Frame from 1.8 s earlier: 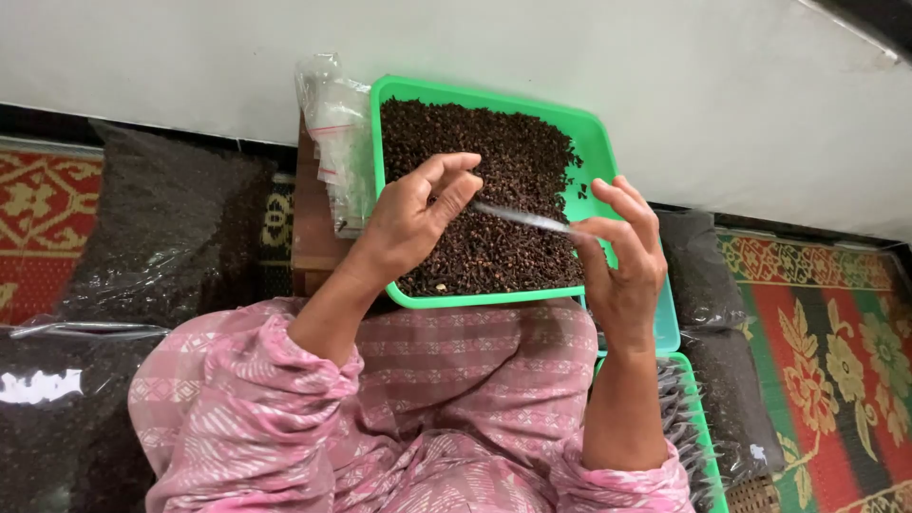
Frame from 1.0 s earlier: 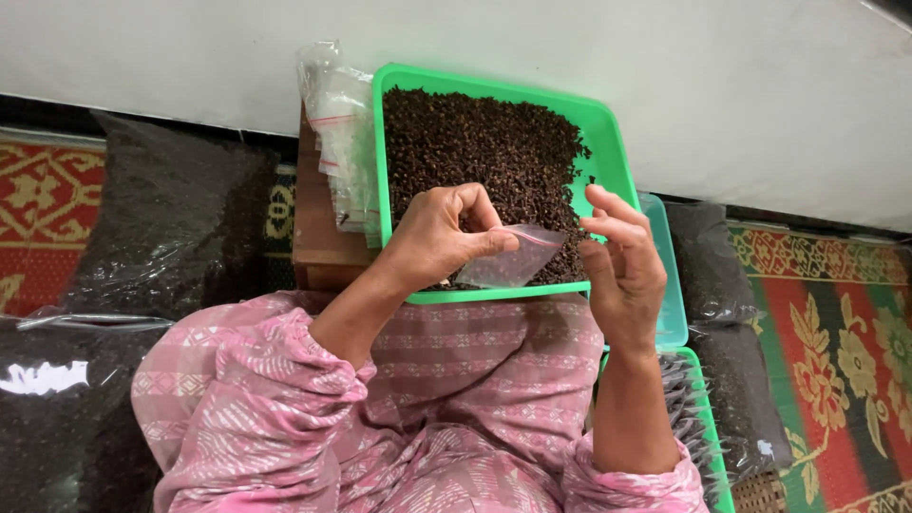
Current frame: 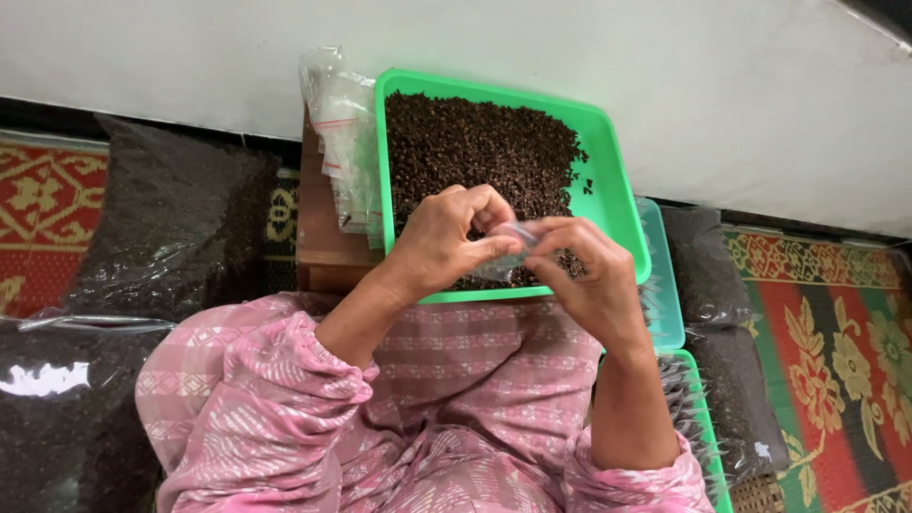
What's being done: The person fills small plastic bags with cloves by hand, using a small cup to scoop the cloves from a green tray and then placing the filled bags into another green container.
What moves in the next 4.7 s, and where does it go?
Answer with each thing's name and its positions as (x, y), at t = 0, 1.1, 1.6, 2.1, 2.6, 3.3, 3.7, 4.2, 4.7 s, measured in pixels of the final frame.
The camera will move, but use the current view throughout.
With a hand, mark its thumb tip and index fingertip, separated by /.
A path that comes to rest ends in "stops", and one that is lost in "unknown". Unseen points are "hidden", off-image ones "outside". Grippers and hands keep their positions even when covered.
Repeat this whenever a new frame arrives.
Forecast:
small clear zip bag: (506, 248) (527, 209) (522, 195) (491, 170) (512, 168) (524, 159) (506, 163) (495, 171) (496, 169)
left hand: (521, 245)/(506, 230) (533, 226)/(529, 160) (561, 217)/(533, 169) (533, 185)/(499, 145) (542, 190)/(520, 146) (543, 176)/(523, 145) (535, 188)/(508, 136) (523, 197)/(496, 139) (524, 196)/(500, 141)
right hand: (521, 261)/(531, 256) (526, 234)/(545, 236) (545, 227)/(540, 192) (560, 244)/(569, 195) (536, 218)/(534, 184) (550, 161)/(543, 129) (610, 215)/(601, 185) (579, 274)/(595, 240) (560, 254)/(564, 208)

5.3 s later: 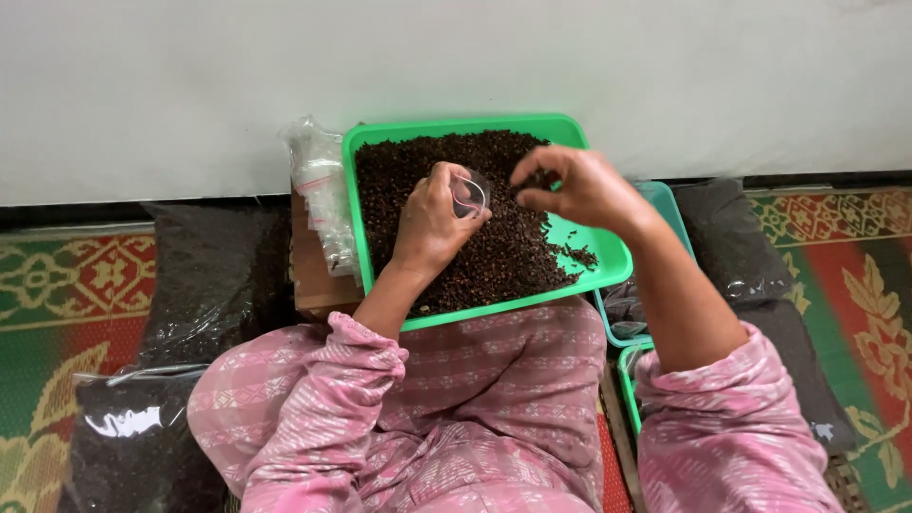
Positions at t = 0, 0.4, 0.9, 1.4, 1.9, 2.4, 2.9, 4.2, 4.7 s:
right hand: (519, 201)/(514, 181) (470, 187)/(457, 170) (532, 161)/(538, 135) (514, 185)/(513, 162) (483, 182)/(479, 167) (542, 174)/(541, 159) (502, 208)/(503, 180) (533, 245)/(537, 204) (502, 196)/(496, 162)

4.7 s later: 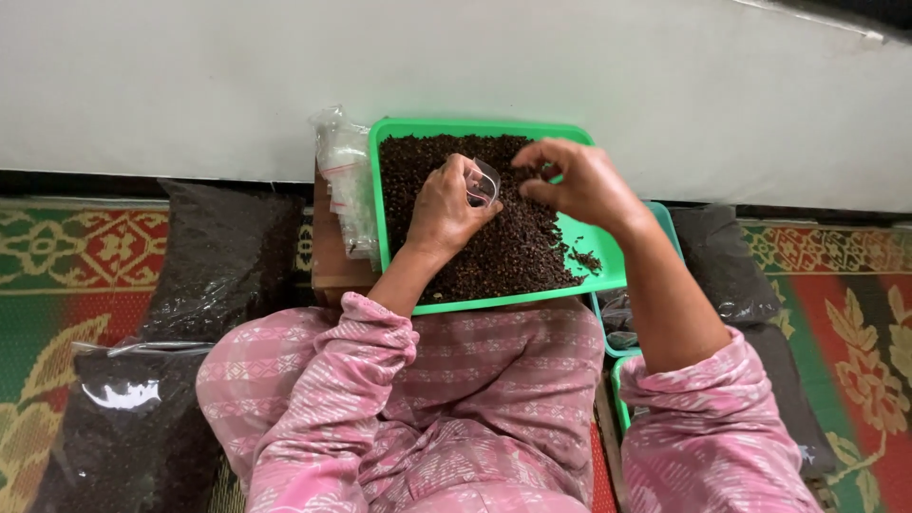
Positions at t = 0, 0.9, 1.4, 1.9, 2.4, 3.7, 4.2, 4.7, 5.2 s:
small clear zip bag: (482, 184) (488, 177) (508, 190) (525, 197) (554, 194) (672, 215) (650, 207) (652, 205) hidden
left hand: (496, 208)/(475, 178) (515, 217)/(485, 160) (523, 230)/(518, 208) (527, 229)/(531, 201) (574, 196)/(575, 179) (546, 255)/(565, 234) (542, 271)/(548, 242) (543, 254)/(558, 236) (518, 301)/(558, 226)
right hand: (521, 195)/(517, 162) (513, 167)/(511, 156) (535, 202)/(524, 185) (554, 192)/(550, 188) (584, 194)/(584, 182) (685, 223)/(688, 222) (665, 208)/(662, 209) (669, 213)/(673, 196) (677, 219)/(671, 201)

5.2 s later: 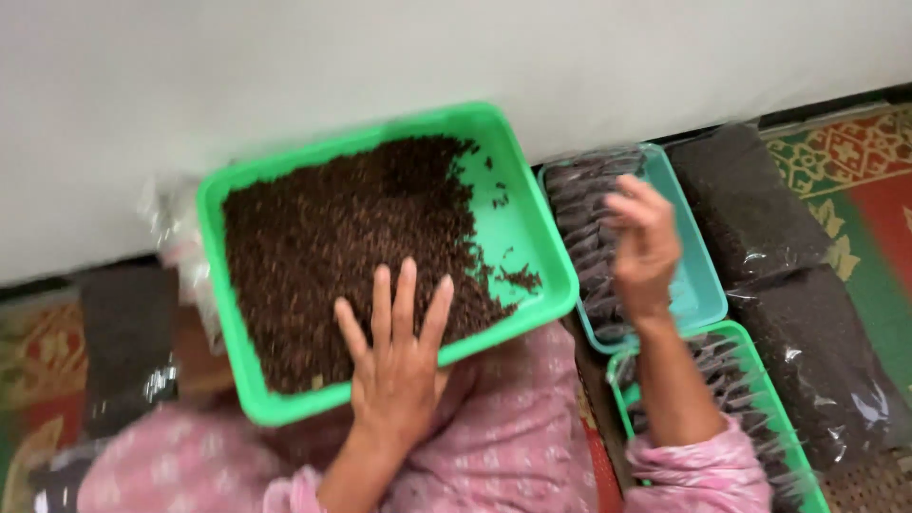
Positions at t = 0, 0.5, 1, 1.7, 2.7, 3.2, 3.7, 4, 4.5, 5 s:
small clear zip bag: hidden hidden hidden hidden hidden hidden hidden hidden (177, 217) (240, 217)
left hand: (436, 368)/(449, 282) (453, 367)/(438, 289) (444, 346)/(400, 281) (454, 350)/(399, 265) (445, 357)/(416, 270) (461, 367)/(429, 310) (184, 274)/(173, 253) (169, 239)/(171, 248) (176, 240)/(175, 247) (249, 242)/(265, 239)
right hand: (631, 219)/(612, 201) (495, 287)/(480, 286) (414, 276)/(387, 263) (413, 271)/(378, 259) (425, 272)/(386, 261) (420, 270)/(374, 259) (411, 270)/(371, 260) (413, 270)/(371, 262) (418, 268)/(371, 261) (405, 266)/(382, 233)

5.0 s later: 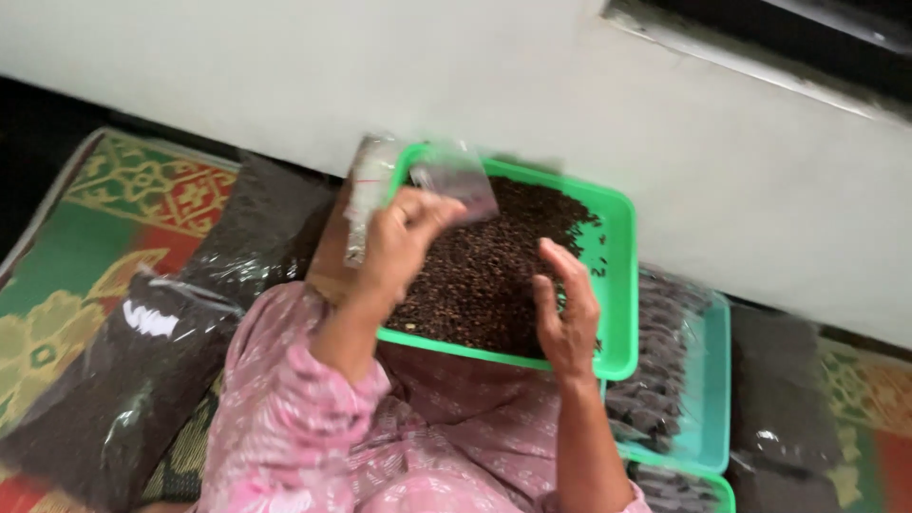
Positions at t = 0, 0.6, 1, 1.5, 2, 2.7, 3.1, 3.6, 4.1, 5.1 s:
small clear zip bag: (456, 185) (534, 275) (522, 282) (516, 306) (513, 302) (505, 320) (502, 330) (529, 298) (532, 290) (451, 243)
left hand: (453, 204)/(458, 208) (514, 291)/(489, 261) (501, 282)/(492, 280) (510, 299)/(505, 276) (519, 307)/(501, 273) (524, 321)/(503, 309) (516, 333)/(498, 320) (509, 292)/(510, 306) (545, 341)/(511, 238) (489, 261)/(453, 230)
right hand: (541, 276)/(542, 246) (549, 280)/(548, 284) (546, 284)/(546, 288) (547, 294)/(552, 289) (540, 313)/(554, 279) (542, 316)/(547, 289) (519, 341)/(518, 326) (547, 324)/(552, 314) (546, 313)/(556, 317) (593, 276)/(592, 241)

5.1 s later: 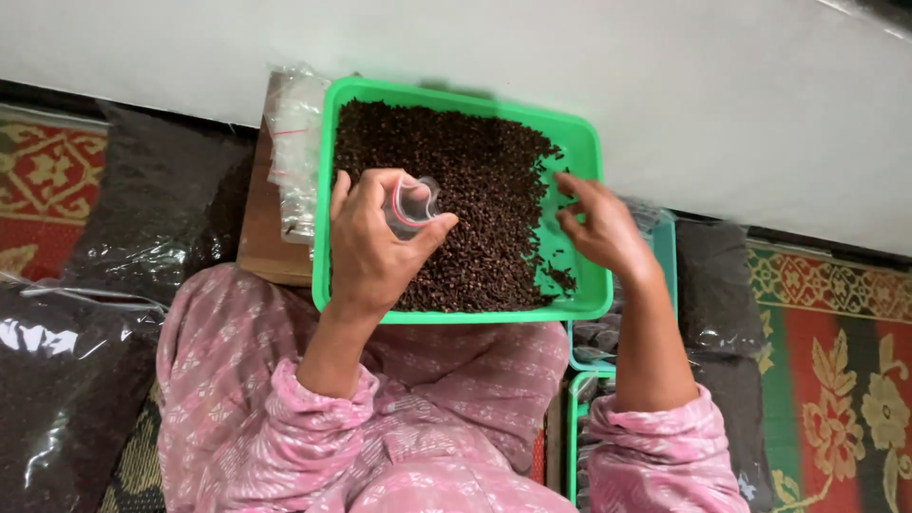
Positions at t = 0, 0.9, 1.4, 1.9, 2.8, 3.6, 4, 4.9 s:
small clear zip bag: (413, 205) (480, 205) (482, 195) (468, 196) (471, 198) (475, 195) (466, 197) (475, 194)
left hand: (460, 221)/(412, 190) (508, 218)/(471, 196) (507, 214)/(478, 188) (502, 211)/(469, 182) (503, 217)/(472, 186) (505, 211)/(472, 180) (500, 208)/(468, 184) (503, 204)/(476, 187)
right hand: (562, 216)/(558, 177) (525, 208)/(518, 185) (506, 199)/(488, 171) (561, 300)/(561, 252) (498, 242)/(496, 205) (529, 166)/(515, 143) (509, 202)/(512, 173) (546, 204)/(544, 178)

